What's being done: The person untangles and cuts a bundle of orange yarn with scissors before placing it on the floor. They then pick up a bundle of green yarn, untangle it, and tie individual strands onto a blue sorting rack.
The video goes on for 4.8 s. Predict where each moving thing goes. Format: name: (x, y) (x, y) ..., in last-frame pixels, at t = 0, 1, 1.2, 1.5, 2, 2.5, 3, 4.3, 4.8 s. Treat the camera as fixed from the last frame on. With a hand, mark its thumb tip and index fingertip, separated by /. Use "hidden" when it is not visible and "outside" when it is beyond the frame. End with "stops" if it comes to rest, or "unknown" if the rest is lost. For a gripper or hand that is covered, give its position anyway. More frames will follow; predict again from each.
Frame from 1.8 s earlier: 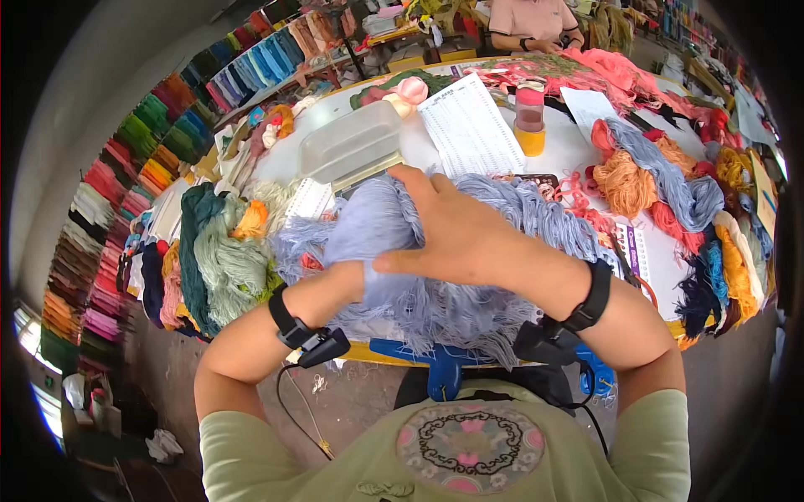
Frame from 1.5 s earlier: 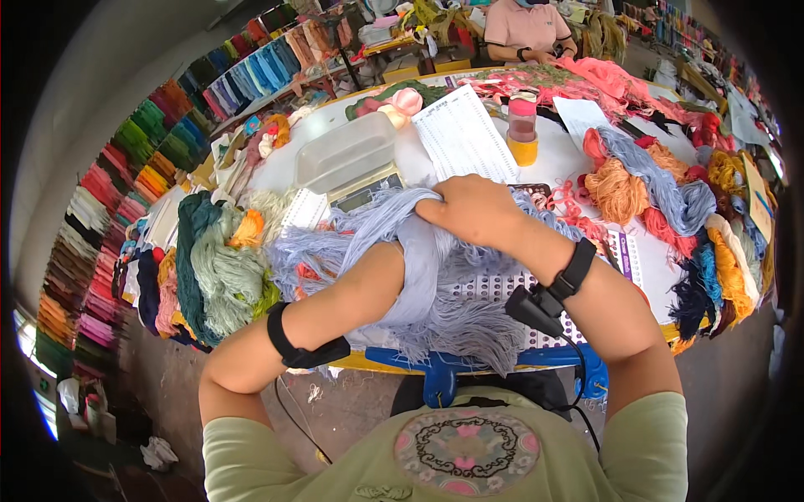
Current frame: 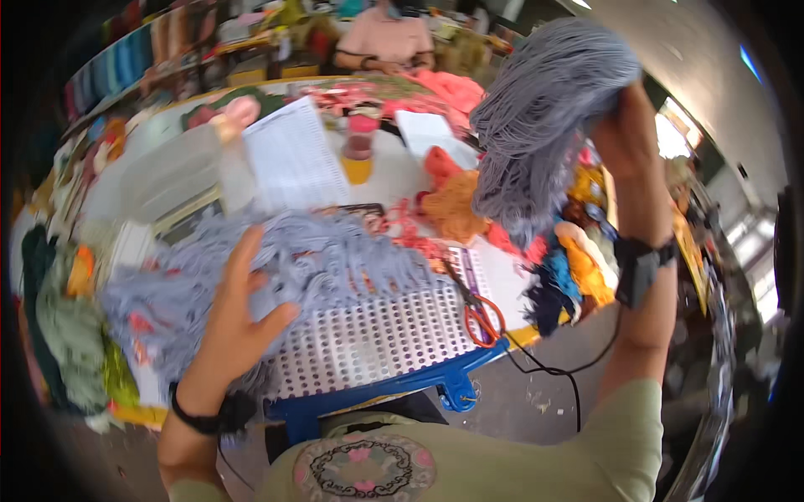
light blue yarn skein: (543, 113) (113, 316) (112, 334) stops
orange yarn skein: (455, 205) (477, 203) (478, 202) (558, 134) (440, 188) (204, 217) (249, 345) (279, 129) (307, 204)
left hand: (289, 309)/(259, 233) (138, 336)/(123, 298) (166, 333)/(155, 293) (165, 325)/(152, 286) (386, 300)/(366, 234) (37, 269)/(82, 214) (114, 268)/(201, 222) (143, 166)/(140, 125) (200, 201)/(206, 190)
right hand: (619, 66)/(592, 47) (484, 227)/(472, 196) (500, 202)/(495, 179) (601, 95)/(600, 78) outside outside (320, 287)/(319, 268) (439, 75)/(408, 75) (459, 175)/(442, 176)

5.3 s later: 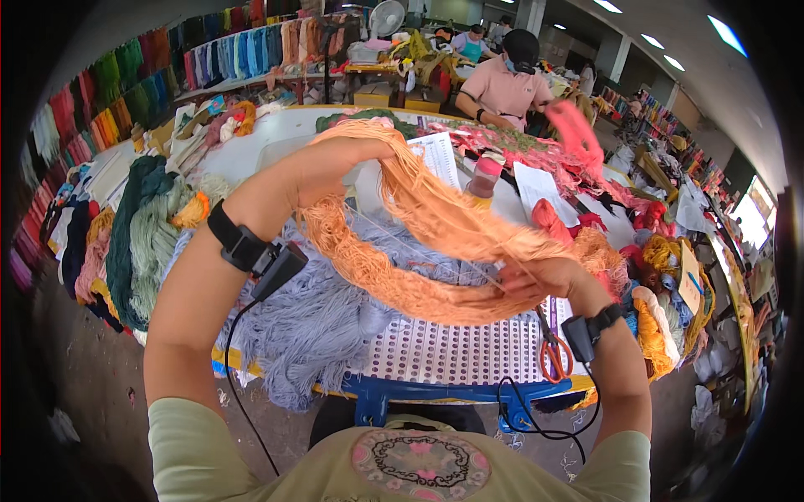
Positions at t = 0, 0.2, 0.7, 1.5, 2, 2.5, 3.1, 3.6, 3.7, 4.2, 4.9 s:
orange yarn skein: (421, 232) (431, 245) (473, 233) (422, 264) (427, 283) (414, 284) (419, 283) (432, 294) (433, 293) (435, 287) (445, 287)
orange-handled scissors: (550, 345) (550, 345) (550, 345) (550, 345) (549, 342) (577, 328) (489, 336) (511, 316) (507, 333) (600, 334) (504, 305)
left hand: (389, 148)/(396, 149) (439, 183)/(434, 171) (411, 250)/(404, 207) (337, 162)/(427, 138) (349, 194)/(417, 170) (336, 211)/(402, 187) (363, 209)/(430, 196) (397, 216)/(439, 216) (408, 219)/(444, 219) (402, 193)/(432, 195) (439, 206)/(466, 210)
right hand: (511, 263)/(499, 266) (495, 292)/(483, 272) (518, 195)/(494, 203) (509, 298)/(507, 274) (555, 348)/(566, 336) (582, 326)/(575, 320) (486, 356)/(469, 346) (483, 344)/(481, 317) (468, 342)/(482, 299) (557, 353)/(564, 323) (479, 308)/(484, 277)

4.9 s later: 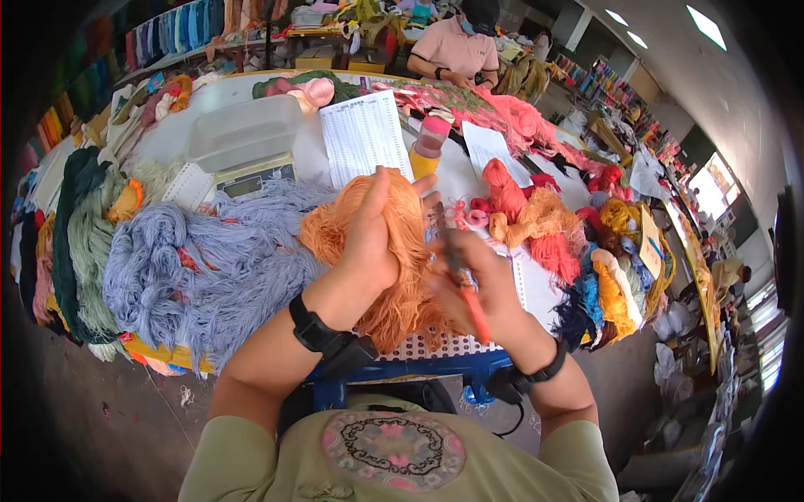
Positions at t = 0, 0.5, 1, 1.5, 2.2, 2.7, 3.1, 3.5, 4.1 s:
orange yarn skein: (392, 257) (423, 242) (430, 192) (438, 213) (411, 235) (425, 253) (380, 263) (373, 267) (377, 277)
orange-handled scissors: (462, 279) (625, 289) (572, 99) (594, 94) (508, 116) (569, 206) (466, 288) (450, 298) (410, 288)
left hand: (381, 167)/(412, 171) (510, 272)/(519, 188) (407, 166)/(414, 108) (338, 224)/(345, 195) (292, 178)/(292, 171) (406, 227)/(418, 165) (287, 166)/(362, 137) (283, 174)/(359, 147) (356, 191)/(390, 196)
right hand: (432, 281)/(436, 246) (590, 300)/(623, 254) (542, 126)/(531, 56) (588, 102)/(554, 82) (503, 91)/(479, 95) (547, 243)/(538, 182) (454, 319)/(444, 280) (437, 327)/(424, 291) (404, 300)/(400, 257)

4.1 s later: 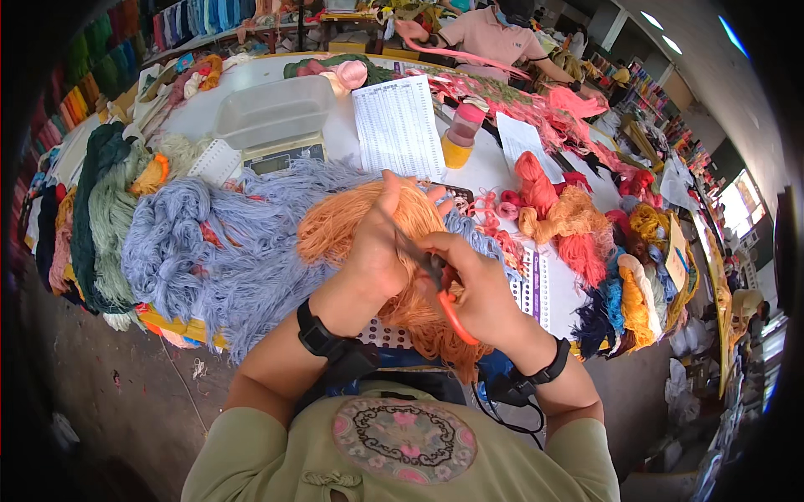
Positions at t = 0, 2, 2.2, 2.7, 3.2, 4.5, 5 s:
orange yarn skein: (402, 264) (482, 206) (466, 169) (400, 232) (427, 224) (413, 264) (399, 262)
orange-handled scissors: (435, 276) (683, 176) (629, 185) (527, 230) (421, 257) (392, 299) (401, 295)
left hand: (386, 174)/(421, 182) (404, 203)/(423, 112) (309, 86)/(355, 31) (338, 80)/(378, 81) (397, 90)/(407, 88) (323, 198)/(344, 227) (311, 189)/(338, 210)
right hand: (427, 289)/(427, 245) (679, 178)/(642, 126) (625, 184)/(604, 175) (509, 228)/(518, 204) (456, 241)/(384, 261) (389, 303)/(377, 329) (401, 297)/(394, 327)

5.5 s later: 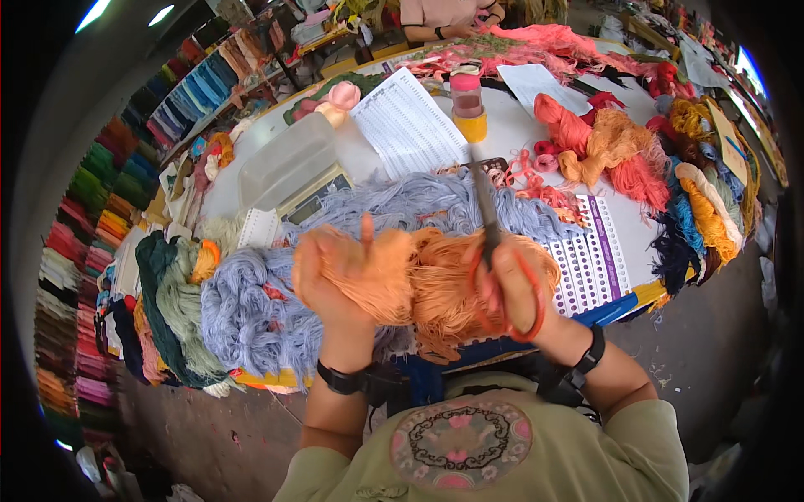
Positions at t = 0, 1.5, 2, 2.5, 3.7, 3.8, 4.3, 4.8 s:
orange yarn skein: (421, 279) (420, 266) (417, 268) (425, 272) (433, 266) (432, 274) (452, 265) (454, 194)
orange-handled scissors: (494, 245) (526, 277) (502, 294) (519, 271) (641, 253) stops
left hand: (303, 233)/(331, 249) (320, 211)/(405, 173) (325, 215)/(405, 175) (352, 214)/(433, 185) (413, 291)/(479, 200) (393, 267)/(465, 200) (503, 266)/(509, 197) (367, 206)/(335, 105)
right hand: (500, 251)/(475, 262) (519, 311)/(511, 269) (494, 324)/(487, 303) (512, 300)/(503, 268) (476, 301)/(463, 287) (486, 312)/(483, 299) (582, 302)/(575, 243) (587, 268)/(539, 164)

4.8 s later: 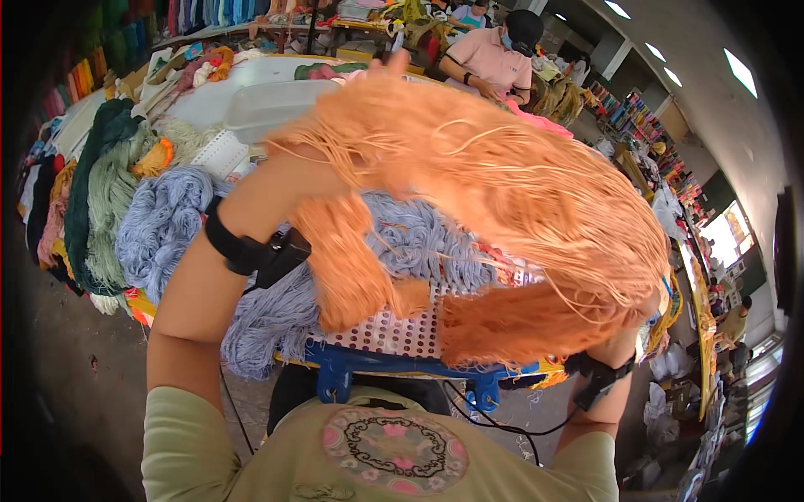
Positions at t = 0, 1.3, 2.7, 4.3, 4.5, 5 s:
knotted light blue yarn bundle: (276, 314) (276, 314) (276, 314) (276, 314) (276, 314) (291, 253)
orange yarn skein: (484, 213) (549, 282) (501, 283) (576, 226) (548, 235) (513, 240)
left hand: (412, 185)/(429, 94) (475, 296)/(488, 239) (398, 284)/(415, 254) (311, 298)/(302, 263) (350, 287)/(344, 230) (281, 247)/(254, 213)
right hand: (556, 304)/(540, 224) (402, 221)/(401, 192) (409, 270)/(420, 207) (575, 221)/(570, 208) (537, 255)/(546, 229) (392, 245)/(392, 244)

